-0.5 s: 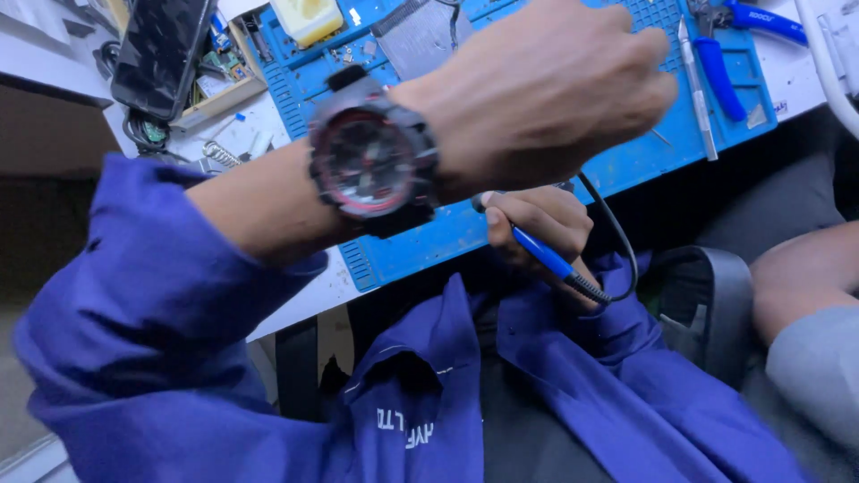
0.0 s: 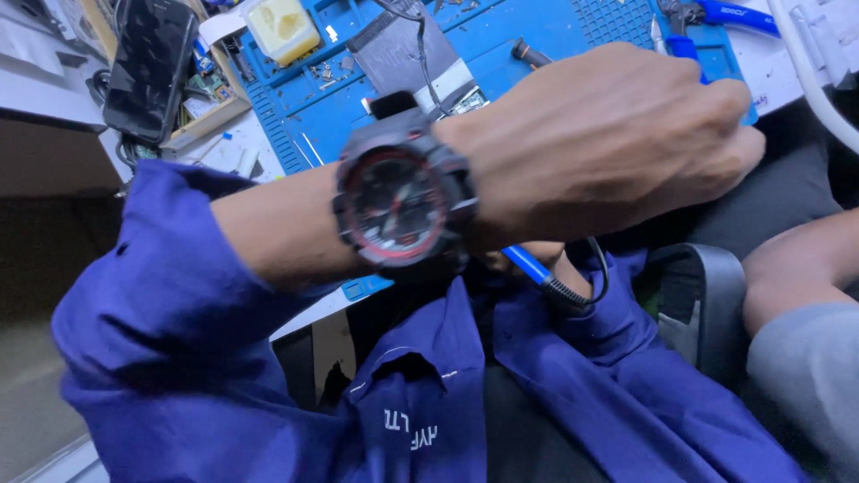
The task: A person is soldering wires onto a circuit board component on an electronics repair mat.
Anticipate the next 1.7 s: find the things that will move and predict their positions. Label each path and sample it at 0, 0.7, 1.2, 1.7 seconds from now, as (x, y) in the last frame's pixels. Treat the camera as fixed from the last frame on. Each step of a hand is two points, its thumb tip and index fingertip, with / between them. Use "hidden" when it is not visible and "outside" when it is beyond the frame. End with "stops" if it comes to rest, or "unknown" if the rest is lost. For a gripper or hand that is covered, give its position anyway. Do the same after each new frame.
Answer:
blue-handled soldering iron: (513, 254) (485, 230) stops
metal tweezers: (309, 152) (335, 201) (304, 172) hidden
left hand: (725, 157)/(668, 160) (324, 172)/(325, 191) (303, 151)/(309, 163) (209, 42)/(205, 43)
right hand: (522, 161)/(514, 171) (461, 208)/(461, 207) (458, 207)/(460, 204) (464, 206)/(466, 203)

